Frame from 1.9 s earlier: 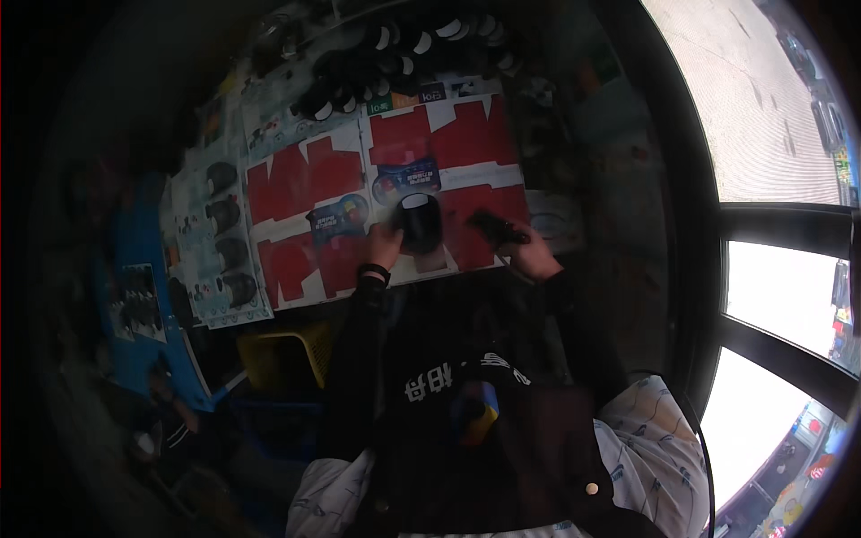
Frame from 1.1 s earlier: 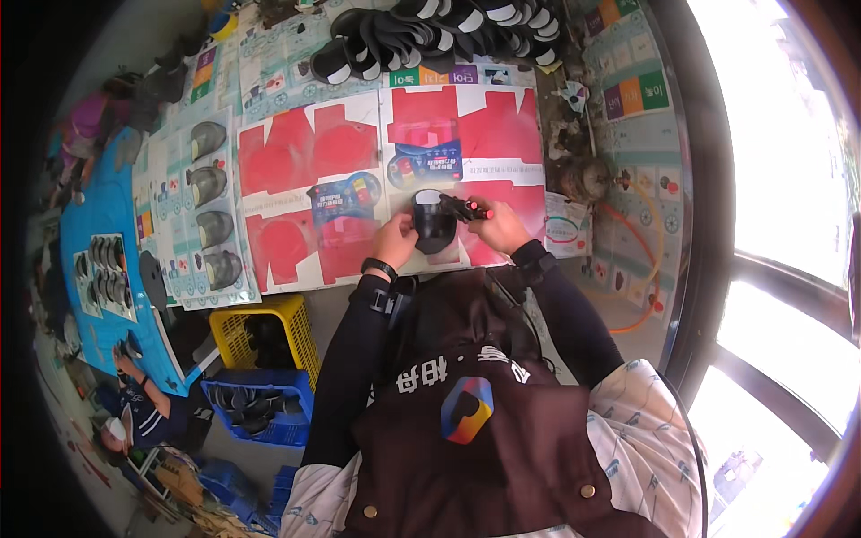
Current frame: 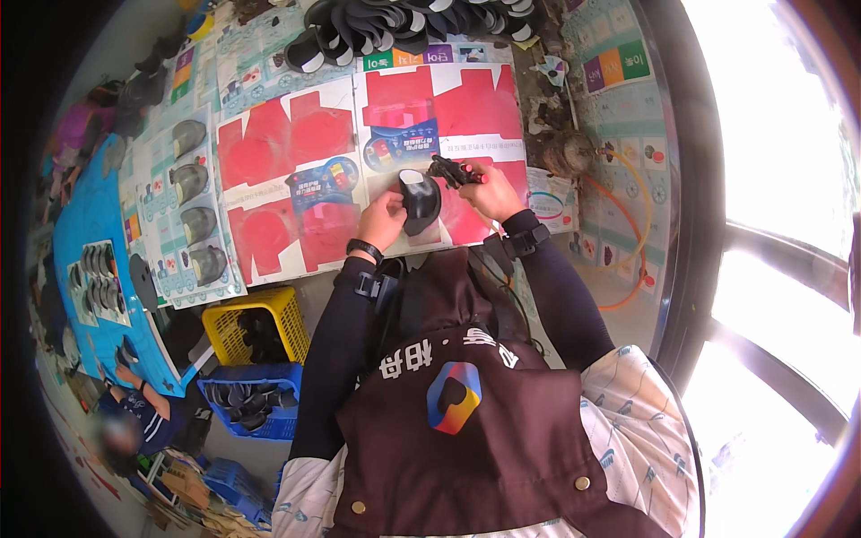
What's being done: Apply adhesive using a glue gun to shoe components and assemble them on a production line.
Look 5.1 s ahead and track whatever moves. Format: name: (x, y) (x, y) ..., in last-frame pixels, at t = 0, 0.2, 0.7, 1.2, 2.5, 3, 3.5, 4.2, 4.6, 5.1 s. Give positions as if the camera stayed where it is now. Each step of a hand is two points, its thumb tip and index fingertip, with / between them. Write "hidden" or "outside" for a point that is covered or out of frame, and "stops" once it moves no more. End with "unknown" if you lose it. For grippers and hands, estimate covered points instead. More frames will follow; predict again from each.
black glue spray gun: (453, 172) (466, 195) (457, 191) (438, 187) (436, 194) (445, 213) (451, 209) (458, 201) (453, 194) (502, 187)
left hand: (403, 209)/(399, 198) (404, 210)/(400, 199) (393, 210)/(390, 201) (345, 230)/(344, 223) (365, 198)/(367, 196) (383, 197)/(385, 198) (391, 201)/(389, 197) (406, 204)/(399, 198) (405, 202)/(397, 197) (386, 199)/(379, 203)
right hand: (466, 193)/(462, 179) (477, 207)/(473, 193) (469, 210)/(461, 196) (450, 202)/(446, 194) (447, 214)/(439, 201) (453, 226)/(446, 214) (461, 223)/(454, 207) (471, 217)/(469, 200) (463, 213)/(459, 196) (507, 210)/(498, 199)

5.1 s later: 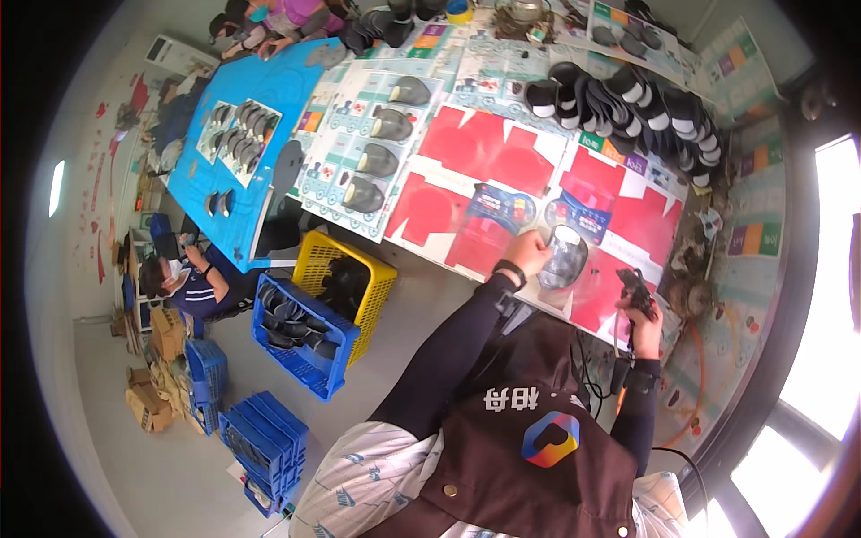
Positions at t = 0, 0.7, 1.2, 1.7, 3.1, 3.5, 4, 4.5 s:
black glue spray gun: (636, 291) (616, 294) (605, 281) (607, 327) (588, 281) (588, 268) (596, 264) (608, 277)
black shoe piece with white patch: (564, 257) (371, 91) stops
black shoe piece with white patch: (541, 97) (541, 97) (541, 97) (544, 104) (558, 264) (558, 266) (563, 267) (567, 268)
left hand: (547, 248)/(539, 248) (359, 98)/(365, 101) (408, 85)/(404, 86) (531, 100)/(525, 96) (540, 264)/(534, 254) (535, 269)/(537, 258) (539, 268)/(543, 260) (543, 267)/(547, 260)
right hand: (630, 311)/(628, 299) (610, 314)/(611, 299) (594, 295)/(602, 281) (594, 337)/(610, 327) (592, 299)/(594, 287) (588, 284)/(591, 272) (595, 286)/(598, 274) (603, 300)/(606, 289)

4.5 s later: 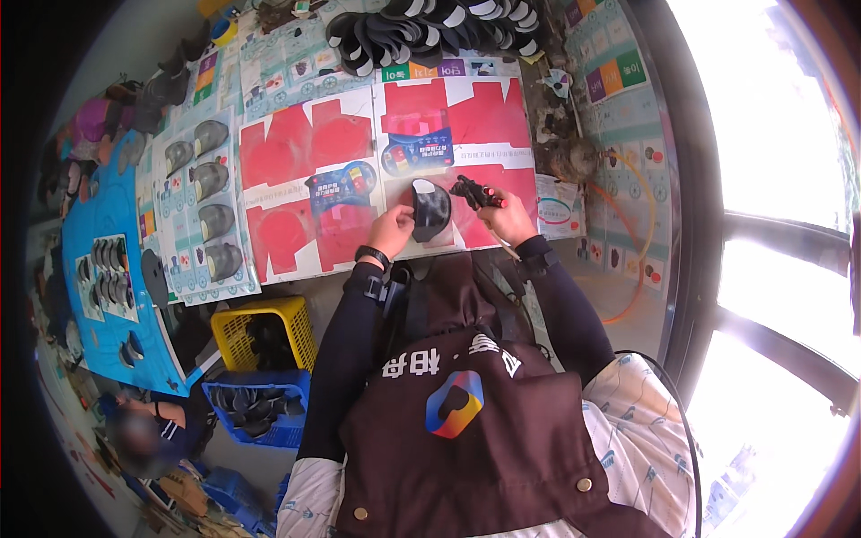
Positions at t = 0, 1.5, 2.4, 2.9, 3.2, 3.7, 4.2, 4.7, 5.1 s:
black glue spray gun: (475, 194) (432, 195) (445, 204) (452, 216) (459, 217) (468, 199) (480, 197) (499, 200) (488, 196)
black shoe piece with white patch: (429, 210) (413, 213) (412, 212) (422, 210) (424, 209) (426, 213) (409, 215) (264, 221) (187, 254)
left hand: (410, 221)/(409, 212) (345, 243)/(348, 236) (388, 212)/(390, 208) (396, 211)/(399, 210) (401, 209)/(401, 209) (409, 212)/(403, 214) (384, 210)/(381, 215) (250, 242)/(252, 232) (179, 275)/(185, 271)
right hand: (483, 217)/(480, 205) (441, 212)/(439, 201) (458, 222)/(454, 212) (460, 231)/(457, 223) (469, 228)/(463, 216) (476, 215)/(473, 199) (486, 219)/(482, 201) (505, 214)/(500, 205) (492, 214)/(486, 207)

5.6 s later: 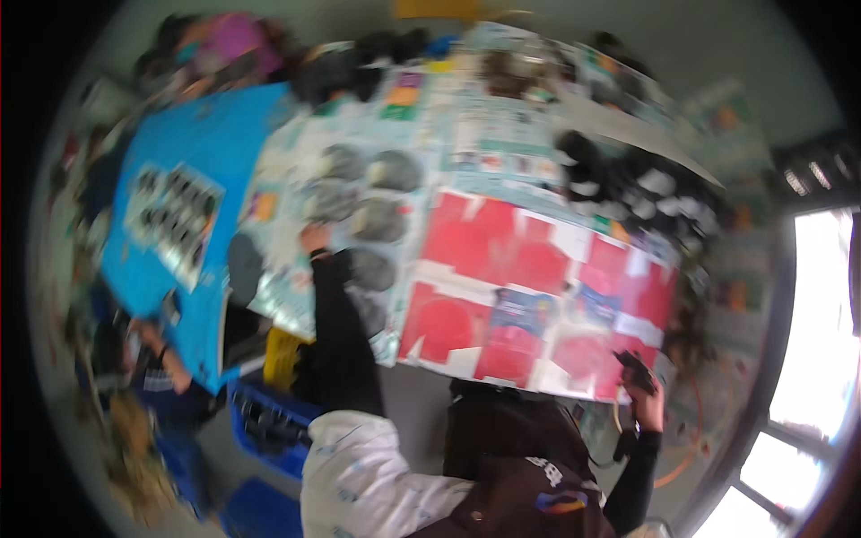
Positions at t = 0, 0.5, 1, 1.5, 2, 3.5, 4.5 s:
black glue spray gun: (635, 371) (631, 380) (630, 424) (638, 394) (632, 378) (613, 350) (621, 366)
black shoe piece with white patch: (330, 202) (359, 207) stops
black shoe piece with white patch: (576, 152) (576, 152) (575, 177) (587, 373) (594, 366) (579, 356) (589, 361)
left hand: (345, 216)/(336, 218) (563, 189)/(554, 179) (573, 187)/(572, 175) (575, 361)/(582, 364) (512, 408)/(517, 395) (553, 352)/(548, 341) (565, 356)/(561, 346)
right hand: (632, 391)/(634, 372) (626, 399)/(631, 385) (619, 436)/(626, 424) (632, 409)/(635, 396) (630, 395)/(628, 385) (612, 368)/(612, 358) (624, 381)/(622, 367)

